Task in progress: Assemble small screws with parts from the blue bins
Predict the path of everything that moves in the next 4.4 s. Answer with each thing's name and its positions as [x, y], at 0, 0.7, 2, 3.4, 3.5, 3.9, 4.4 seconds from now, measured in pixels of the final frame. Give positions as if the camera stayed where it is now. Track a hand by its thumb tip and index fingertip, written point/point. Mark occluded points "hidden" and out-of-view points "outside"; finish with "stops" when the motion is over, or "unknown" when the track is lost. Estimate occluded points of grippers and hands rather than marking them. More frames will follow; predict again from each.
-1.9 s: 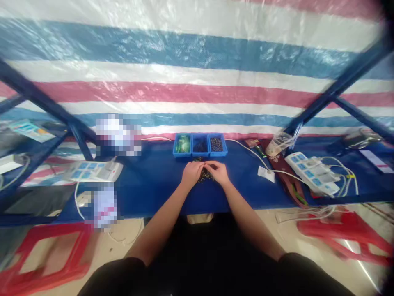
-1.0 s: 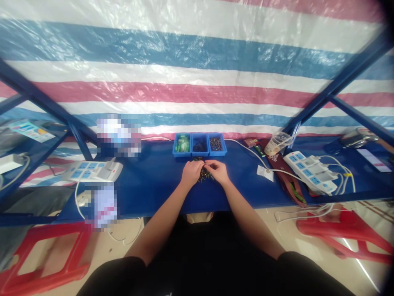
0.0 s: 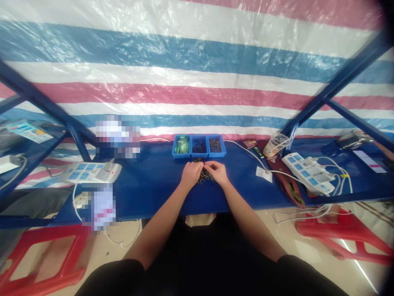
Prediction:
right hand: [205, 167]/[206, 164] [205, 167]/[206, 163] [205, 169]/[205, 165] [206, 167]/[206, 162] [207, 167]/[206, 163] [211, 157]/[210, 155] [215, 162]/[214, 160]

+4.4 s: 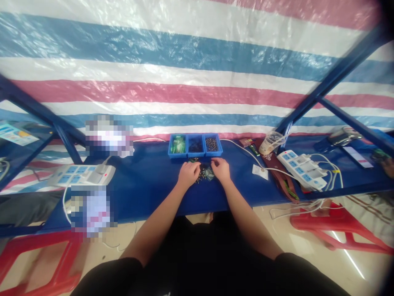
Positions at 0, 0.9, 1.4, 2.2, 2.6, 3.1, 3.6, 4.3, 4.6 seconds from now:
right hand: [213, 162]/[211, 160] [207, 164]/[206, 163] [218, 157]/[226, 149] [218, 159]/[220, 152] [206, 168]/[204, 165] stops

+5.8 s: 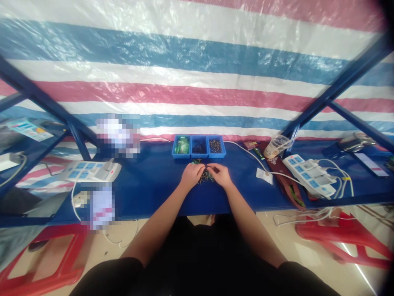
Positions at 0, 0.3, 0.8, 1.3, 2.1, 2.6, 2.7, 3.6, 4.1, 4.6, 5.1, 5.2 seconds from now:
right hand: [209, 169]/[208, 166] [210, 168]/[208, 166] [209, 169]/[208, 166] [209, 169]/[208, 166] [209, 169]/[208, 166] [205, 156]/[208, 146] [207, 158]/[208, 150] [210, 166]/[209, 166] stops

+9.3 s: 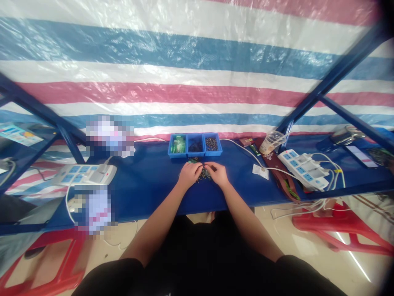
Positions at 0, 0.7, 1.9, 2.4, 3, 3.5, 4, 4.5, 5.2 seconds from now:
right hand: [207, 167]/[205, 164] [206, 167]/[205, 164] [204, 154]/[203, 151] [201, 154]/[201, 151] [200, 166]/[199, 166] [204, 162]/[202, 159] [207, 165]/[208, 160] [207, 167]/[206, 164] [207, 167]/[205, 164]

